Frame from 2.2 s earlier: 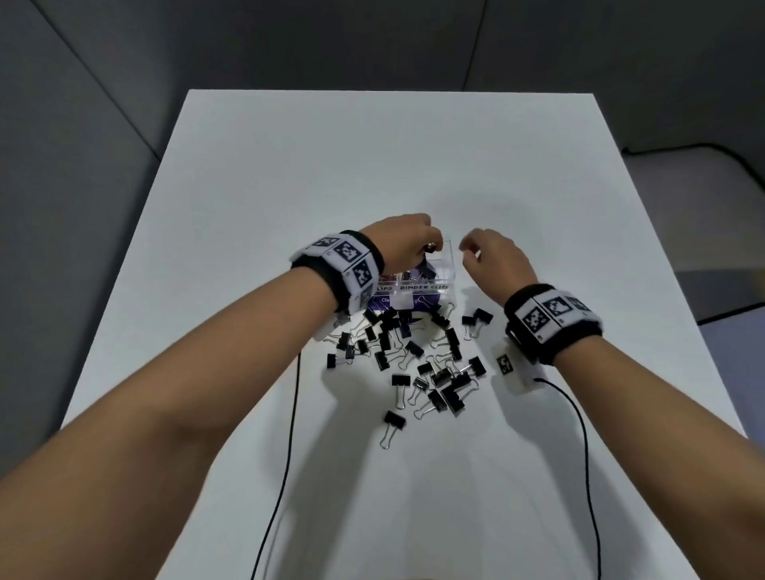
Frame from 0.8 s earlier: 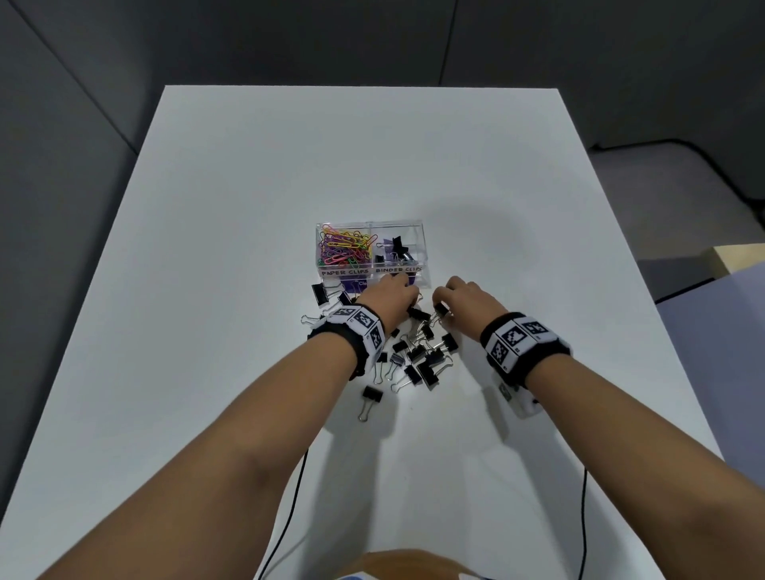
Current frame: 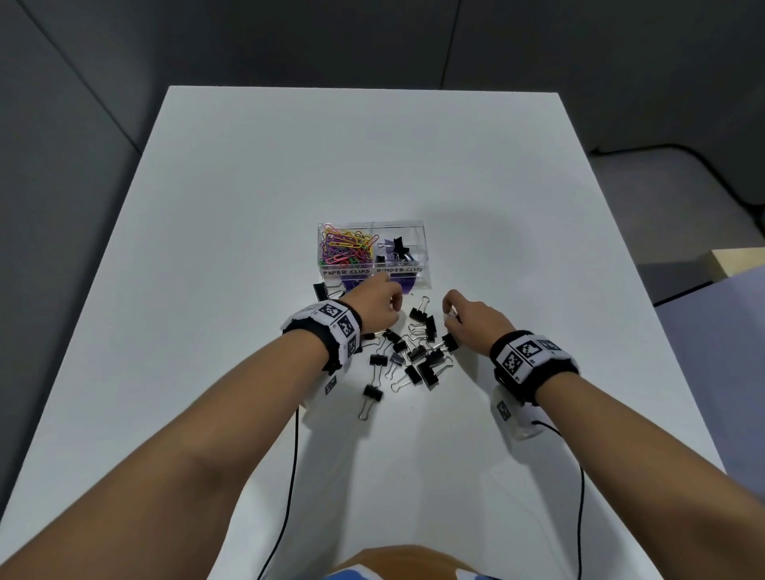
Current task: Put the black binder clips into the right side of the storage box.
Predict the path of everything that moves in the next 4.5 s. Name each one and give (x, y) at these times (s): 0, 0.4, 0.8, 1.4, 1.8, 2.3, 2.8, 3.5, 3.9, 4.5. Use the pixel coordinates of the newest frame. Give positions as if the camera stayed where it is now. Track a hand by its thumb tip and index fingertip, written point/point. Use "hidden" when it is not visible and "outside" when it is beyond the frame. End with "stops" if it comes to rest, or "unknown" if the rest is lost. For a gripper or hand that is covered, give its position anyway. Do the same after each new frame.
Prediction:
left hand: (389, 309)/(395, 307) (357, 319)/(369, 313) (352, 296)/(358, 291) (325, 358)/(321, 338) (332, 349)/(329, 345) (358, 309)/(367, 307) (392, 243)/(398, 243) (367, 316)/(380, 293) (351, 318)/(362, 310) (357, 320)/(368, 320)
right hand: (452, 316)/(449, 314) (439, 317)/(443, 315) (425, 327)/(436, 318) (393, 323)/(391, 317) (404, 348)/(395, 340) (426, 247)/(426, 246) (423, 249)/(419, 239) (422, 335)/(411, 310) (424, 342)/(423, 326) (413, 331)/(414, 325)

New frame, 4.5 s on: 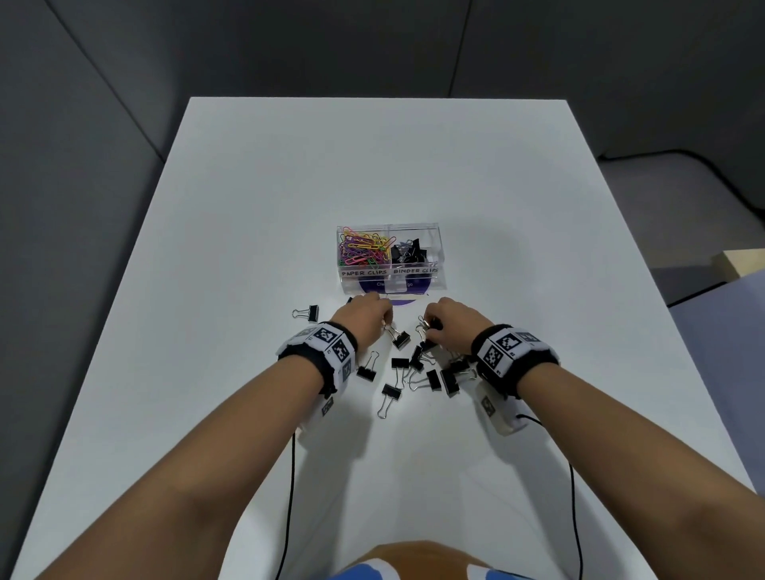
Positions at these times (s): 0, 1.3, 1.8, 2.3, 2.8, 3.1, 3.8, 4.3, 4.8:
black binder clip: (449, 381) (449, 381) (449, 381) (449, 381) (449, 381) (449, 381) (449, 381) (449, 381) (442, 362)
black binder clip: (469, 347) (469, 347) (469, 347) (469, 347) (473, 357) (461, 362) hidden hidden hidden
left hand: (375, 320)/(385, 320) (349, 318)/(338, 316) (371, 260)/(373, 261) (423, 237)/(423, 232) (432, 349)/(447, 336) (411, 345)/(424, 339) (381, 328)/(393, 331) (420, 349)/(417, 333) (410, 360)/(404, 343)
right hand: (429, 330)/(430, 324) (419, 332)/(411, 312) (411, 235)/(412, 229) (458, 279)/(454, 282) (469, 354)/(456, 342) (471, 356)/(456, 343) (476, 338)/(479, 341) (460, 343)/(461, 347) (451, 342)/(453, 343)

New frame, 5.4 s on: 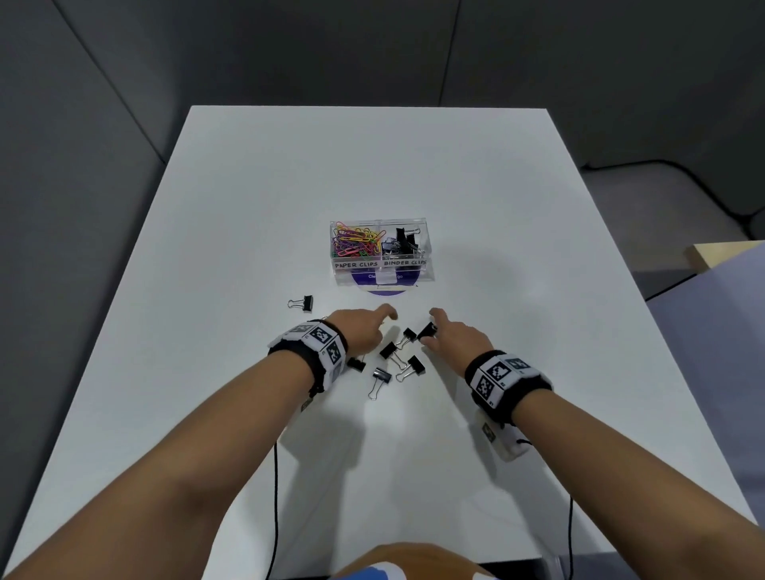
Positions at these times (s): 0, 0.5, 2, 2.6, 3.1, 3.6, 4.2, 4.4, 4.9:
black binder clip: (428, 331) (435, 304) hidden hidden hidden hidden hidden hidden hidden
black binder clip: (416, 365) (416, 365) (416, 365) (411, 355) (405, 345) hidden hidden hidden hidden
left hand: (382, 328)/(393, 311) (387, 338)/(381, 327) (396, 258)/(399, 262) (302, 336)/(313, 307) (322, 336)/(320, 323) (350, 318)/(353, 318) (378, 350)/(375, 337) (374, 354)/(377, 332) (362, 349)/(356, 347)
right hand: (425, 336)/(433, 315) (433, 322)/(438, 309) (412, 336)/(398, 315) (413, 356)/(406, 344) (414, 347)/(412, 336) (420, 329)/(422, 331) (409, 382)/(408, 361) (410, 378)/(415, 362) (415, 374)/(405, 362)

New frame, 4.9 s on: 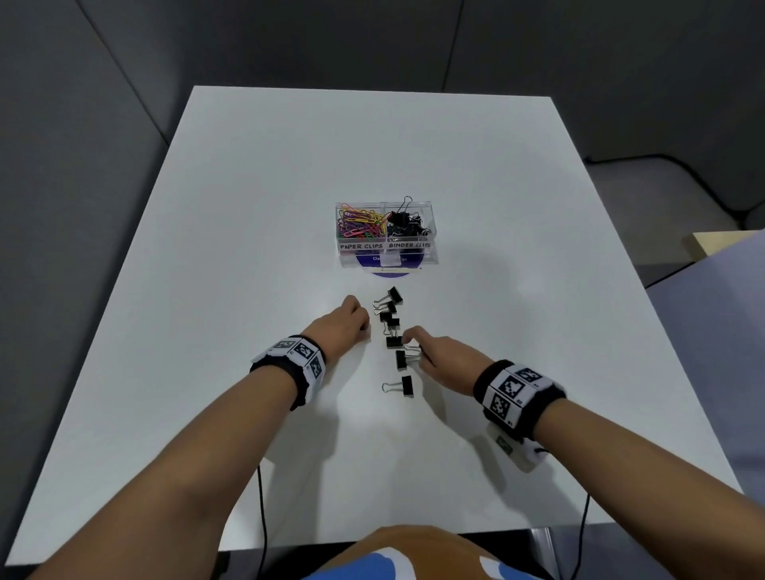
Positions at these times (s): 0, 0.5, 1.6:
left hand: (367, 329)/(360, 327) (370, 319)/(371, 311) (382, 242)/(381, 235)
right hand: (419, 353)/(409, 341) (415, 384)/(420, 374) (412, 217)/(404, 206)

